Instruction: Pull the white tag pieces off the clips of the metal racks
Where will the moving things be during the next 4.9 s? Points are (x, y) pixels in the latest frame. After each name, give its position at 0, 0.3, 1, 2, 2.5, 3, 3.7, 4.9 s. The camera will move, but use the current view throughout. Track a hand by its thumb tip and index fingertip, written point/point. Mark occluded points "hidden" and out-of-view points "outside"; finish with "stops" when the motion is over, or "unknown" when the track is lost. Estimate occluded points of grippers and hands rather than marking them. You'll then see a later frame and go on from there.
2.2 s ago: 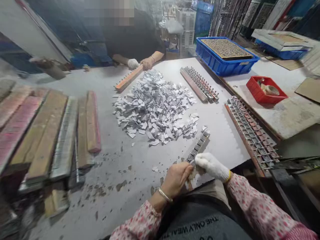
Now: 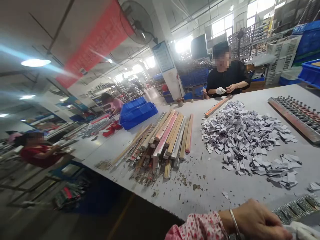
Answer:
gray metal clip rack: (285, 215) (285, 215) outside (276, 214) (276, 214) (276, 214) (274, 232) (267, 214)
left hand: outside outside outside (270, 193)/(258, 185) (281, 236)/(283, 234) outside outside/(274, 234) (274, 213)/(265, 203)

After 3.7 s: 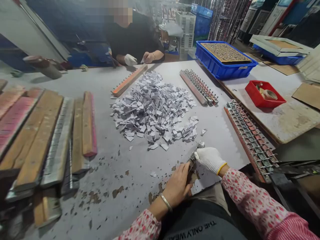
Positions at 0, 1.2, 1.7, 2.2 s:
left hand: (188, 184)/(191, 164) (190, 154)/(186, 151) (193, 161)/(190, 161) (192, 171)/(189, 174)

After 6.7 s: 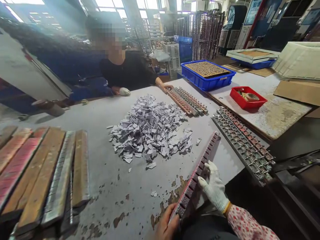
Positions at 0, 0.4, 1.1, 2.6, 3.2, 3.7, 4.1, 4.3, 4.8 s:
pink slotted rack bar: (198, 176) (193, 168) (194, 165) (186, 169) (187, 171) (187, 171) (187, 171) (187, 171) (192, 164)
white tag piece: hidden hidden (169, 165) (179, 202) hidden hidden hidden hidden hidden
white tag piece: hidden hidden hidden hidden hidden (177, 187) (181, 209) (185, 211) (184, 191)
right hand: (201, 177)/(207, 165) (194, 171)/(198, 159) (192, 171)/(190, 171) (183, 199)/(185, 200) (176, 200)/(183, 202) (180, 182)/(183, 187) (180, 198)/(188, 214) (184, 204)/(194, 223) (185, 189)/(191, 191)

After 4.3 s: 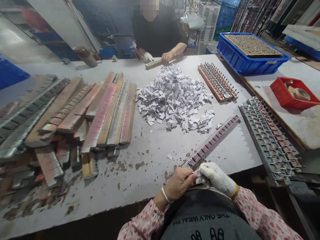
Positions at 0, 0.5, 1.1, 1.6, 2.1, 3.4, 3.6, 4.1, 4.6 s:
pink slotted rack bar: (210, 145) (211, 141) (211, 141) (226, 140) (226, 140) (211, 142) (210, 144) (212, 143) (212, 143)
white tag piece: (198, 174) (195, 161) hidden hidden hidden hidden hidden hidden hidden
white tag piece: hidden hidden hidden (188, 151) (198, 169) hidden hidden hidden hidden
white tag piece: hidden hidden hidden hidden hidden hidden hidden (197, 158) (199, 170)
left hand: (198, 177)/(192, 187) (189, 169)/(188, 161) (173, 131)/(170, 127) (188, 144)/(192, 147) (196, 171)/(190, 179) (177, 130)/(181, 126) (181, 130)/(182, 129) (197, 159)/(194, 163) (198, 168)/(195, 180)
right hand: (198, 169)/(203, 184) (196, 159)/(201, 163) (191, 158)/(197, 163) (189, 149)/(189, 150) (200, 166)/(203, 177) (195, 155)/(201, 160) (197, 152)/(202, 158) (198, 156)/(201, 166) (201, 162)/(206, 174)

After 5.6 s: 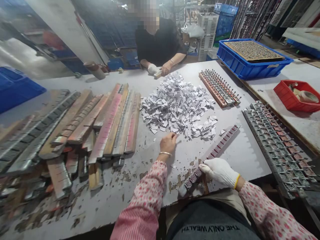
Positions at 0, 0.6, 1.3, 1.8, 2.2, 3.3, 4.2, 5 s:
pink slotted rack bar: (210, 159) (215, 156) (212, 156) (209, 160) (200, 161) (196, 151) (198, 157) (197, 157)
white tag piece: (175, 135) (206, 183) (207, 165) hidden hidden hidden hidden hidden
white tag piece: hidden hidden hidden hidden (185, 139) (185, 158) hidden hidden
left hand: (177, 134)/(178, 137) (203, 179)/(197, 191) (203, 183)/(204, 167) (189, 140)/(191, 136) (187, 137)/(186, 137) (185, 163)/(182, 170) (180, 142)/(183, 136) (191, 161)/(187, 168)
right hand: (200, 165)/(207, 170) (206, 175)/(209, 189) (207, 161)/(212, 166) (201, 162)/(207, 166) (200, 154)/(201, 157) (185, 160)/(186, 167) (195, 156)/(200, 160) (194, 155)/(193, 158)

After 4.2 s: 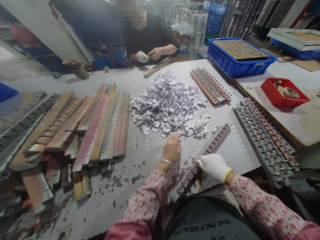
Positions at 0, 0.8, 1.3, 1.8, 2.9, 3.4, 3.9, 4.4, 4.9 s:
pink slotted rack bar: (202, 161) (203, 161) (203, 161) (200, 161) (202, 165) (202, 165) (202, 165) (202, 162) (200, 168)
white tag piece: hidden (198, 162) (202, 173) (201, 161) hidden hidden hidden hidden hidden
white tag piece: hidden hidden hidden hidden (195, 160) (202, 173) (202, 166) (201, 160) hidden
left hand: (180, 145)/(183, 139) (197, 166)/(193, 175) (201, 176)/(200, 184) (196, 176)/(199, 164) (194, 155)/(194, 158) (205, 176)/(201, 186) (203, 170)/(202, 175) (200, 175)/(202, 163) (181, 136)/(181, 132)
right hand: (199, 160)/(204, 163) (200, 160)/(199, 163) (204, 168)/(208, 179) (205, 161)/(206, 163) (198, 158)/(198, 160) (200, 164)/(204, 175) (206, 160)/(211, 171) (205, 160)/(208, 162) (201, 161)/(208, 165)

